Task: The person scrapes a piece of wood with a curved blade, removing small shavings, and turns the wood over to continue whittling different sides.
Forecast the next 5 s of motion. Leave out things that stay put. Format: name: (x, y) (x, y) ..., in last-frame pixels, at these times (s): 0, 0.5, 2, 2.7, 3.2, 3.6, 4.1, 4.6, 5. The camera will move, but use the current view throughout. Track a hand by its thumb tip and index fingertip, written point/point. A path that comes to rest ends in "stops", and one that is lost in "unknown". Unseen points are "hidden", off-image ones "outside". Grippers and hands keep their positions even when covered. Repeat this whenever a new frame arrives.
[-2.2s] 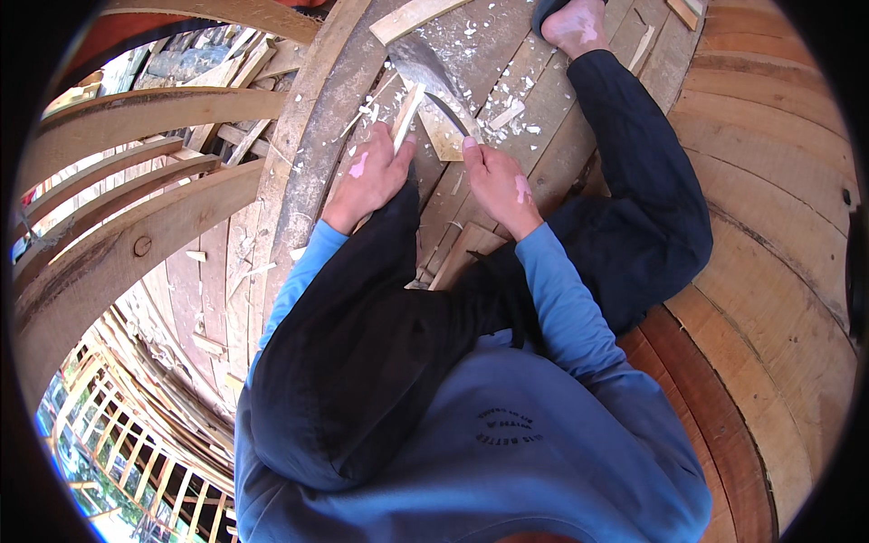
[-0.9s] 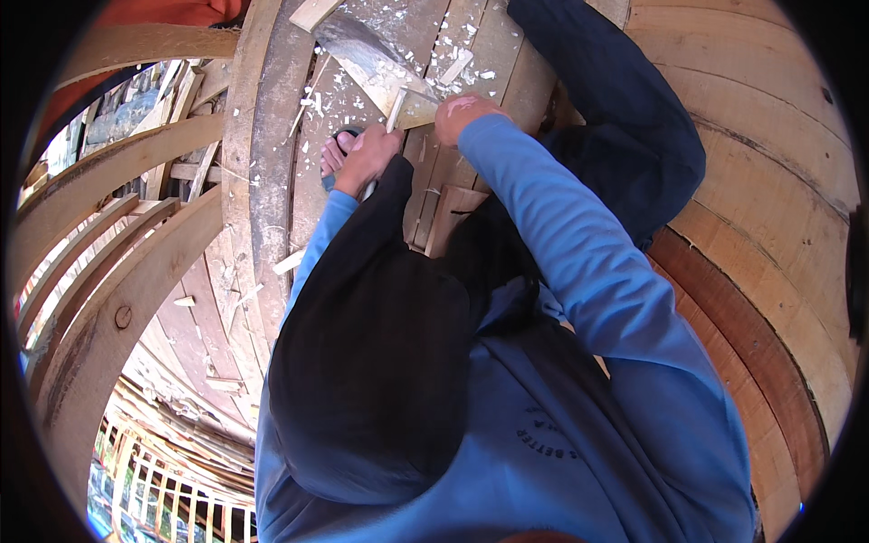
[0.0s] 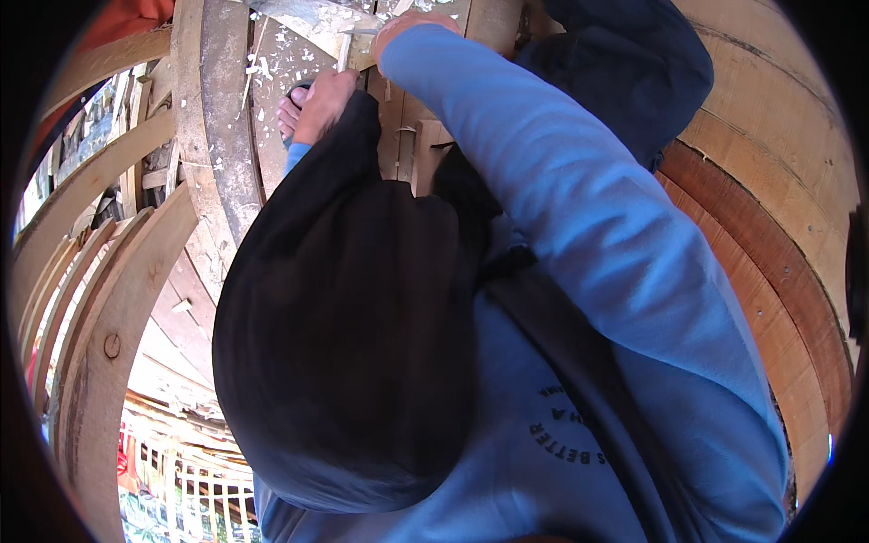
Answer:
pale flat wooden stick: (342, 60) (354, 58) (262, 99) (270, 78) (298, 79) (340, 73) (356, 64) (361, 62) (351, 56)
curved-blade knife: (369, 33) (381, 39) (423, 37) (399, 18) (397, 11) (383, 37) (389, 43) (391, 45) (378, 34)
left hand: (352, 79)/(342, 86) (359, 89)/(357, 79) (270, 109)/(285, 103) (272, 86)/(286, 93) (292, 39)/(317, 69) (360, 60)/(356, 84) (368, 76)/(363, 97) (367, 93)/(368, 93) (361, 81)/(355, 87)
right hand: (388, 55)/(396, 43) (408, 65)/(409, 60) (428, 56)/(451, 64) (407, 37)/(423, 55) (409, 21)/(426, 56) (407, 40)/(438, 61) (409, 48)/(433, 59) (407, 51)/(428, 60) (404, 55)/(418, 53)

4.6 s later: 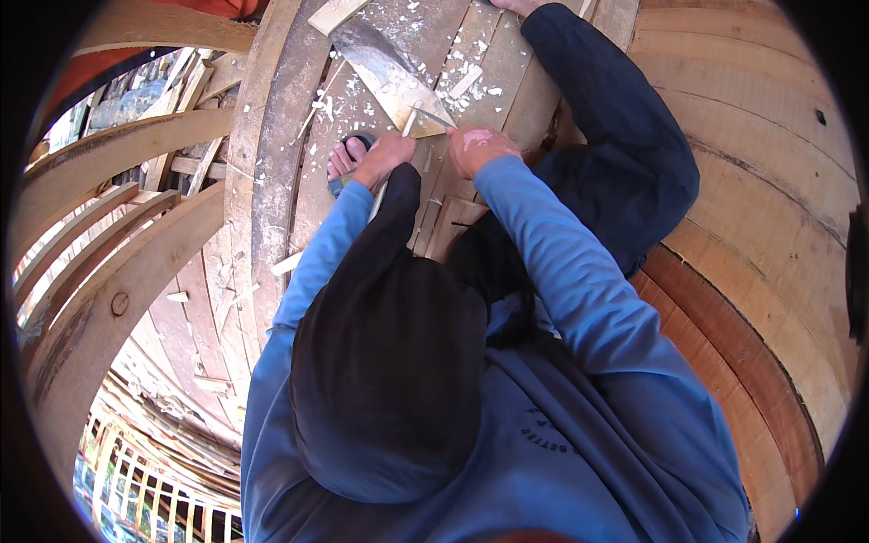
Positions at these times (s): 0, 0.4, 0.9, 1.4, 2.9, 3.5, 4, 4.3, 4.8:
pale flat wooden stick: (407, 126) (401, 120) (412, 123) (411, 117) (405, 118) (404, 119) (403, 118) (403, 114) (343, 122)
curved-blade knife: (440, 121) (431, 108) (437, 115) (436, 111) (430, 100) (435, 118) (430, 109) (446, 91) (450, 107)
left hand: (406, 157)/(406, 157) (405, 145)/(397, 149) (407, 153)/(407, 150) (409, 150)/(404, 148) (403, 163)/(399, 158) (405, 152)/(398, 148) (405, 151)/(397, 147) (413, 127)/(407, 147) (348, 111)/(375, 135)
right hand: (453, 131)/(467, 142) (449, 133)/(459, 134) (447, 134)/(457, 136) (453, 133)/(458, 131) (442, 123)/(449, 119) (457, 142)/(456, 136) (447, 121)/(452, 126) (451, 107)/(460, 135) (459, 144)/(472, 131)

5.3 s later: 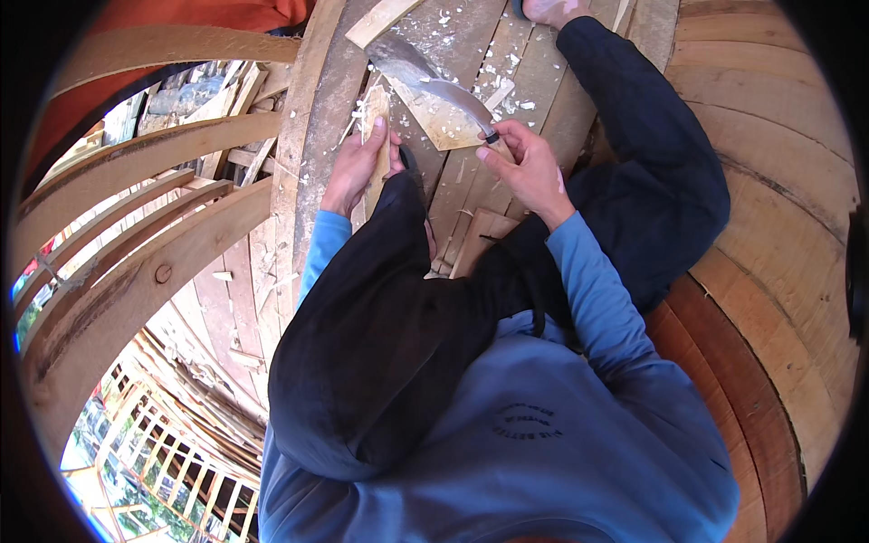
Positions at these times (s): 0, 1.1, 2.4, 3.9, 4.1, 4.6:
pale flat wooden stick: (377, 129) (388, 162) (389, 136) (390, 126) (396, 125) (396, 121)
curved-blade knife: (470, 109) (440, 126) (480, 115) (465, 110) (461, 114) (445, 125)
left hand: (381, 118)/(399, 143) (398, 125)/(405, 133) (403, 135)/(406, 142) (402, 131)/(404, 140) (408, 132)/(407, 140) (410, 142)/(385, 143)
right hand: (479, 153)/(483, 135) (466, 179)/(461, 145) (490, 142)/(506, 140) (478, 141)/(490, 140) (475, 145)/(485, 146) (462, 146)/(480, 166)

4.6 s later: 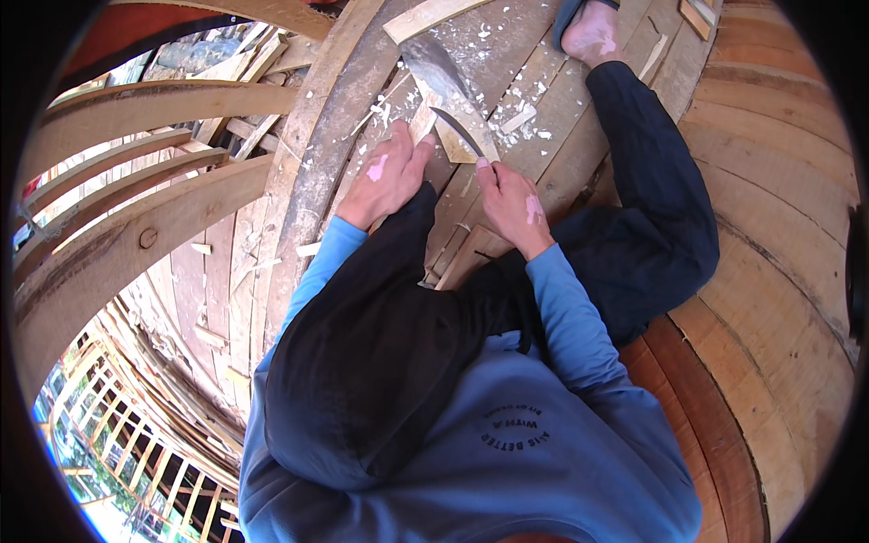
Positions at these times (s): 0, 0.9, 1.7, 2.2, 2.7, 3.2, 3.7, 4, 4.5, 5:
pale flat wooden stick: (421, 125) (408, 135) (418, 127) (418, 122) (426, 128) (418, 124) (402, 117) (425, 129) (413, 127) (415, 126)
curved-blade knife: (467, 138) (453, 133) (460, 133) (459, 130) (465, 74) (461, 130) (441, 108) (497, 63) (487, 117) (471, 126)
left hand: (431, 148)/(404, 143) (423, 141)/(394, 135) (428, 134)/(417, 150) (427, 131)/(419, 146) (429, 135)/(417, 145) (429, 136)/(410, 137) (421, 129)/(407, 144) (437, 144)/(418, 144) stops
right hand: (481, 163)/(492, 184) (467, 150)/(478, 174) (477, 153)/(492, 182) (474, 152)/(489, 174) (478, 101)/(487, 132) (474, 150)/(491, 181) (458, 126)/(472, 153) (500, 87)/(501, 110) (503, 126)/(501, 163) (484, 143)/(493, 172)

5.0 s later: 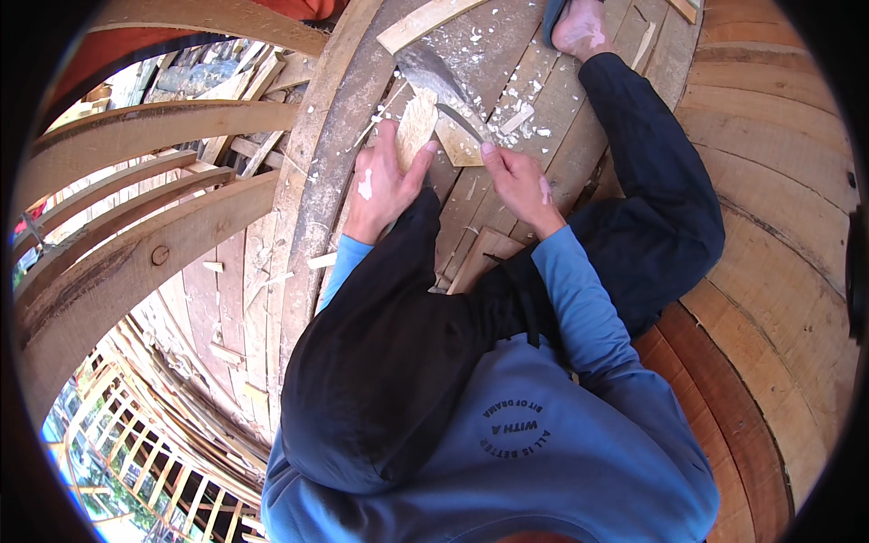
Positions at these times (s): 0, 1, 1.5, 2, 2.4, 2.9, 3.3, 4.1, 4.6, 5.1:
pale flat wooden stick: (414, 133) (418, 125) (427, 149) (420, 146) (409, 143) (407, 157) (409, 157) (421, 142) stops
curved-blade knife: (470, 129) (456, 110) (517, 98) (510, 99) (503, 100) (494, 105) (499, 104) (476, 143) stops
left hand: (431, 147)/(402, 135) (444, 154)/(422, 146) (446, 162)/(420, 153) (445, 159)/(430, 151) (421, 156)/(425, 163) (401, 137)/(430, 144) (400, 130)/(420, 138) (435, 158)/(412, 136) (427, 161)/(411, 135) (425, 161)/(408, 135)
right hand: (484, 145)/(495, 173) (462, 132)/(465, 157) (519, 112)/(517, 146) (513, 121)/(507, 157) (508, 126)/(504, 158) (500, 130)/(498, 162) (504, 129)/(503, 161) (491, 162)/(502, 196) (495, 156)/(511, 179) (489, 156)/(512, 181)

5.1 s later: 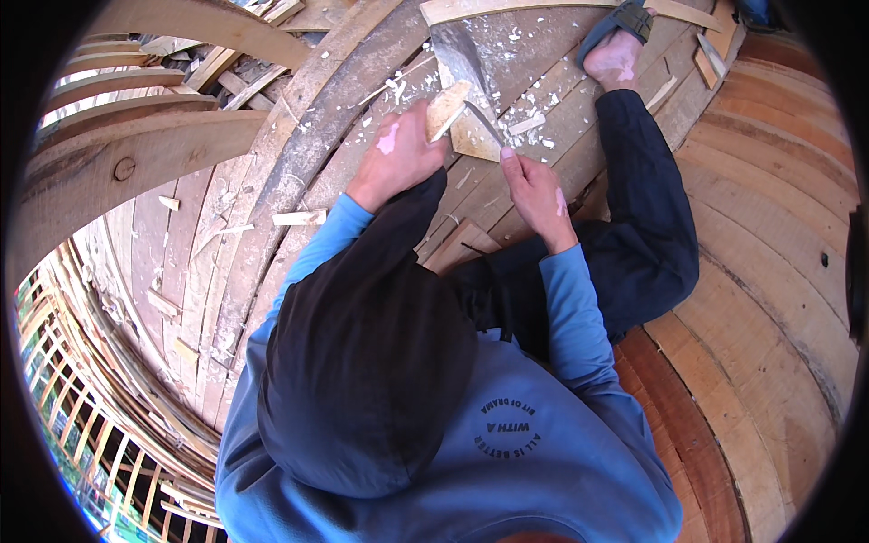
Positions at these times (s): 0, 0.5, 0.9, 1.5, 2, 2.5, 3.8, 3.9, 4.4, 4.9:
pale flat wooden stick: (443, 115) (439, 117) (429, 108) (439, 120) (450, 133) (449, 140) (449, 131) stops
curved-blade knife: (492, 129) (482, 132) (468, 112) (481, 129) (487, 147) (483, 157) stops
left hand: (440, 137)/(426, 107) (435, 140)/(418, 121) (432, 134)/(416, 124) (438, 138)/(424, 131) (446, 153)/(436, 152) (438, 165)/(432, 162) (440, 162)/(429, 158) (443, 163)/(432, 157) stops
right hand: (503, 151)/(512, 180) (493, 152)/(501, 179) (478, 135)/(478, 161) (496, 149)/(509, 184) (502, 165)/(511, 188) (492, 166)/(502, 191) (489, 175)/(489, 174) (495, 167)/(497, 168) (492, 173)/(496, 178) (488, 169)/(487, 179)

